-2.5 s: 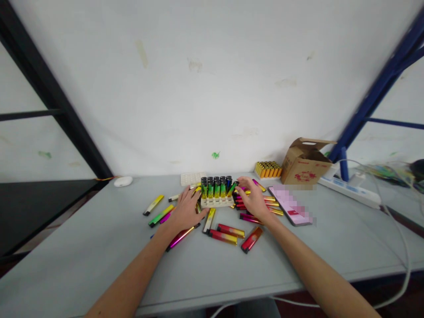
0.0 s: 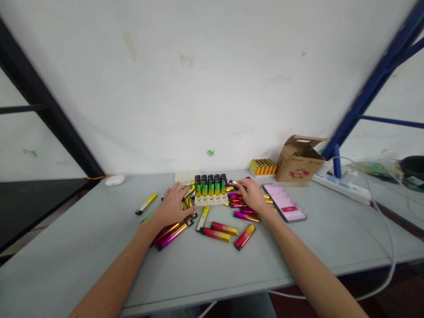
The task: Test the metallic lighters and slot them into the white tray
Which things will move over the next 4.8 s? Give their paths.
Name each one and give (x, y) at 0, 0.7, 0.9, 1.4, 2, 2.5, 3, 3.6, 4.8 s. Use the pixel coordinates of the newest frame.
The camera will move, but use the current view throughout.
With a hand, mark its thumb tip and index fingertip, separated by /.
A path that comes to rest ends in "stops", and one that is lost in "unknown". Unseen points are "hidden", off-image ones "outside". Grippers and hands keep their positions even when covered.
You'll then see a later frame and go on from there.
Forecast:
silver and gold metallic lighter: (164, 197) (164, 197) (164, 197) (164, 197) (164, 197) (172, 194) (170, 196) (156, 184) (204, 201)
left hand: (195, 207)/(192, 189) (196, 207)/(193, 191) (196, 207)/(192, 191) (190, 195)/(190, 189) (174, 187)/(179, 186) (177, 196)/(178, 192) (176, 196)/(177, 195) (180, 182)/(177, 174) (210, 205)/(211, 200)
right hand: (238, 184)/(235, 186) (236, 191)/(234, 192) (239, 186)/(237, 187) (243, 181)/(240, 188) (237, 185)/(238, 194) (238, 185)/(234, 185) (237, 186)/(233, 186) (239, 184)/(238, 180) (212, 209)/(212, 209)

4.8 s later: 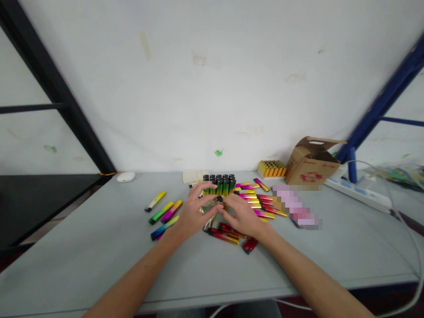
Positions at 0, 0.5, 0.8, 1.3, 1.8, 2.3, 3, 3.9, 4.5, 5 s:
silver and gold metallic lighter: (222, 201) (246, 187) (253, 186) (253, 189) (257, 186) (258, 188) (252, 187) (251, 189) (243, 194) (248, 190)
left hand: (219, 205)/(220, 200) (197, 188)/(199, 182) (197, 188)/(198, 182) (195, 187)/(193, 177) (199, 190)/(199, 183) (200, 190)/(200, 186) (202, 192)/(201, 178) (208, 196)/(202, 180) (207, 196)/(200, 180) (203, 191)/(199, 179)
right hand: (220, 210)/(221, 209) (238, 190)/(238, 190) (254, 176)/(251, 193) (252, 179)/(253, 195) (257, 178)/(260, 192) (259, 172)/(256, 186) (252, 177)/(254, 191) (249, 182)/(252, 192) (242, 189)/(245, 197) (249, 182)/(250, 193)

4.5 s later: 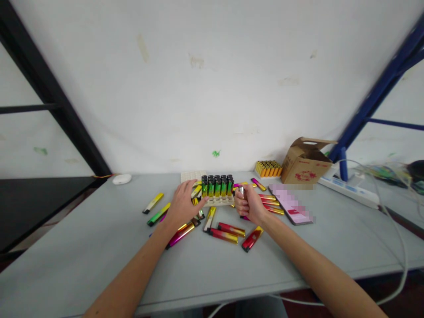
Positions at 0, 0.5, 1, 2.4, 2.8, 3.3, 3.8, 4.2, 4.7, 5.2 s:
silver and gold metallic lighter: (241, 193) (246, 190) (241, 191) (233, 192) stops
silver and gold metallic lighter: (196, 192) (196, 192) (196, 192) (196, 192) (194, 193) (193, 194) (186, 183) (214, 199) (221, 199) (240, 190)
left hand: (206, 196)/(198, 181) (201, 192)/(197, 180) (200, 191)/(199, 182) (193, 193)/(192, 192) (193, 195)/(193, 191) (192, 197)/(191, 199) (184, 183)/(181, 177) (207, 194)/(201, 182) (218, 205)/(212, 186) (196, 191)/(199, 182)
right hand: (240, 189)/(243, 197) (246, 182)/(247, 193) (242, 181)/(233, 187) (233, 193)/(235, 191) (234, 194)/(233, 195) (235, 194)/(232, 194) (243, 185)/(245, 171) (226, 205)/(224, 193) (219, 210)/(218, 207) (240, 187)/(234, 185)

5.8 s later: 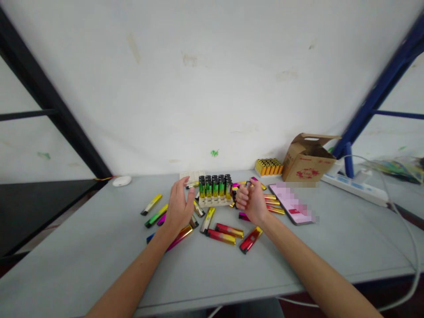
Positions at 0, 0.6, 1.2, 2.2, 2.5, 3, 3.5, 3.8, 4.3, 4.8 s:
silver and gold metallic lighter: (248, 188) (245, 188) (236, 191) (226, 192) (224, 191) stops
left hand: (191, 189)/(190, 178) (193, 188)/(193, 179) (194, 189)/(195, 182) (197, 191)/(197, 184) (198, 192)/(198, 186) (199, 192)/(197, 185) (202, 195)/(200, 187) (203, 198)/(200, 188) (201, 199)/(197, 189) (196, 191)/(195, 188)
right hand: (247, 178)/(249, 193) (244, 182)/(245, 193) (242, 181)/(232, 189) (226, 199)/(223, 194) (228, 192)/(224, 186) (241, 184)/(239, 173) (237, 195)/(234, 188) (239, 189)/(238, 190) (249, 183)/(246, 177) (219, 220)/(205, 221)

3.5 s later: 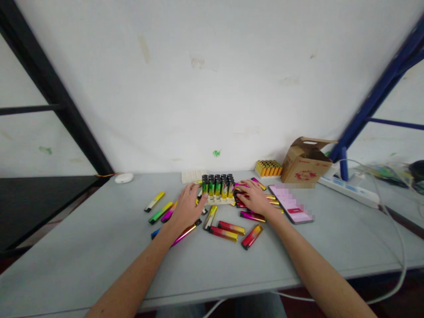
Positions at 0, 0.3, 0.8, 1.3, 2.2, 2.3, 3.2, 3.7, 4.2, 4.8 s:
silver and gold metallic lighter: (210, 217) (210, 217) (210, 217) (210, 220) (217, 213) (218, 208) (237, 191) (242, 189) (245, 191) (248, 191)
left hand: (205, 194)/(202, 186) (206, 196)/(202, 187) (204, 197)/(199, 188) (199, 190)/(197, 187) (199, 189)/(200, 191) (198, 189)/(200, 191) (198, 189)/(199, 189) (198, 190)/(198, 186) (195, 187)/(194, 183) (194, 188)/(192, 183)
right hand: (238, 195)/(235, 188) (240, 189)/(239, 190) (251, 183)/(247, 177) (221, 218)/(208, 218) (222, 218)/(218, 213) (221, 214)/(216, 210) (239, 182)/(231, 186) (243, 180)/(237, 190) (246, 182)/(247, 197) (249, 176)/(248, 194)

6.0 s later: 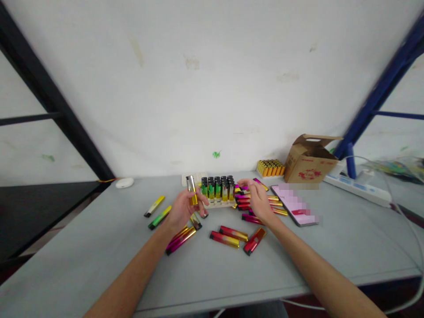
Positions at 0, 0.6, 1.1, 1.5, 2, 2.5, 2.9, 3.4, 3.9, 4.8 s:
silver and gold metallic lighter: (192, 190) (181, 186) (181, 190) (182, 190) (184, 191) (189, 186) (201, 190) (204, 192) stops
left hand: (199, 192)/(202, 194) (185, 187)/(187, 188) (182, 181)/(182, 197) (182, 182)/(183, 196) (183, 183)/(186, 198) (192, 183)/(193, 184) (203, 193)/(201, 193) (206, 196)/(202, 192) (207, 196)/(203, 193) (195, 206)/(198, 199)
right hand: (248, 180)/(238, 185) (239, 189)/(233, 191) (236, 192)/(234, 192) (236, 192)/(234, 192) (237, 192)/(234, 191) (235, 194)/(234, 194) stops

